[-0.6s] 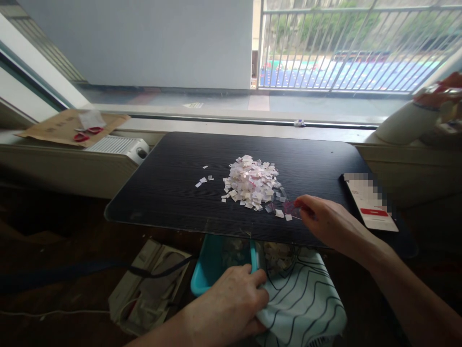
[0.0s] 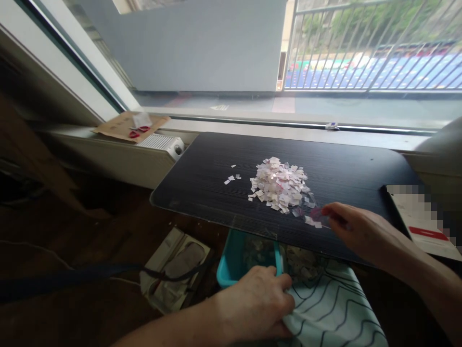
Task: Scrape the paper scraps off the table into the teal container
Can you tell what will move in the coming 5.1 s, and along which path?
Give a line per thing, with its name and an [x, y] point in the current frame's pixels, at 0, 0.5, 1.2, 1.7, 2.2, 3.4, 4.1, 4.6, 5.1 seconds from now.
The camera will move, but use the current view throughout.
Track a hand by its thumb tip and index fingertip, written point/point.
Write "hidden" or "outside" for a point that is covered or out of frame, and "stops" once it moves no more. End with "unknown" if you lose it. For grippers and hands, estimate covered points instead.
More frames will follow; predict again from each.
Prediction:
translucent purple protractor: [319, 216] [307, 216] [350, 203] [354, 207] stops
teal plastic container: [250, 258] [247, 259] [247, 259] [246, 258] [246, 259] [246, 258] [244, 261] [236, 292] [241, 289]
basket lined with striped cloth: [328, 299] [324, 297] [323, 297] [324, 299] [323, 300] [324, 298] [321, 310] [326, 334] [328, 334]
left hand: [292, 336]/[278, 313] [287, 331]/[277, 313] [287, 326]/[279, 314] [285, 326]/[278, 313] [282, 329]/[278, 314] [285, 326]/[278, 312] [282, 334]/[276, 318] [265, 333]/[291, 337] [256, 336]/[292, 321]
right hand: [330, 218]/[322, 217] [326, 220]/[315, 219] [357, 202]/[355, 190] [307, 222]/[304, 226] [307, 222]/[306, 227] [319, 212]/[305, 210] [347, 267]/[348, 255] [352, 293]/[348, 256] [360, 302]/[348, 266]

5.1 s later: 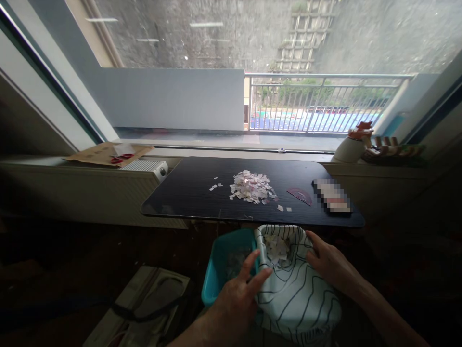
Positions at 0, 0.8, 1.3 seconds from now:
left hand: [245, 301]/[269, 272] [246, 312]/[276, 287] [279, 337]/[264, 317]

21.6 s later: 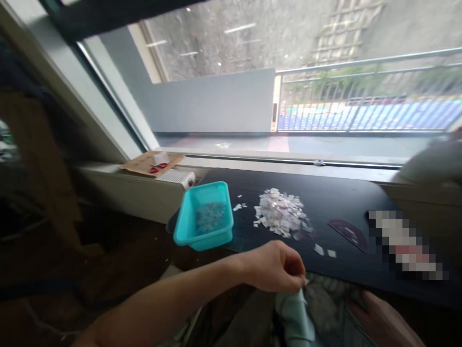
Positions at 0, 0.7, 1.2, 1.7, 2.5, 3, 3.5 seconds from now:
teal plastic container: [205, 217] [205, 217] [206, 215] [239, 344] [258, 322] [250, 316] [256, 319]
basket lined with striped cloth: [321, 313] outside [341, 346] [341, 337] outside outside outside
left hand: [296, 281]/[299, 281] [340, 316]/[353, 322] [220, 241]/[227, 226] outside outside outside outside
right hand: [344, 296]/[343, 291] [357, 309]/[360, 316] unknown

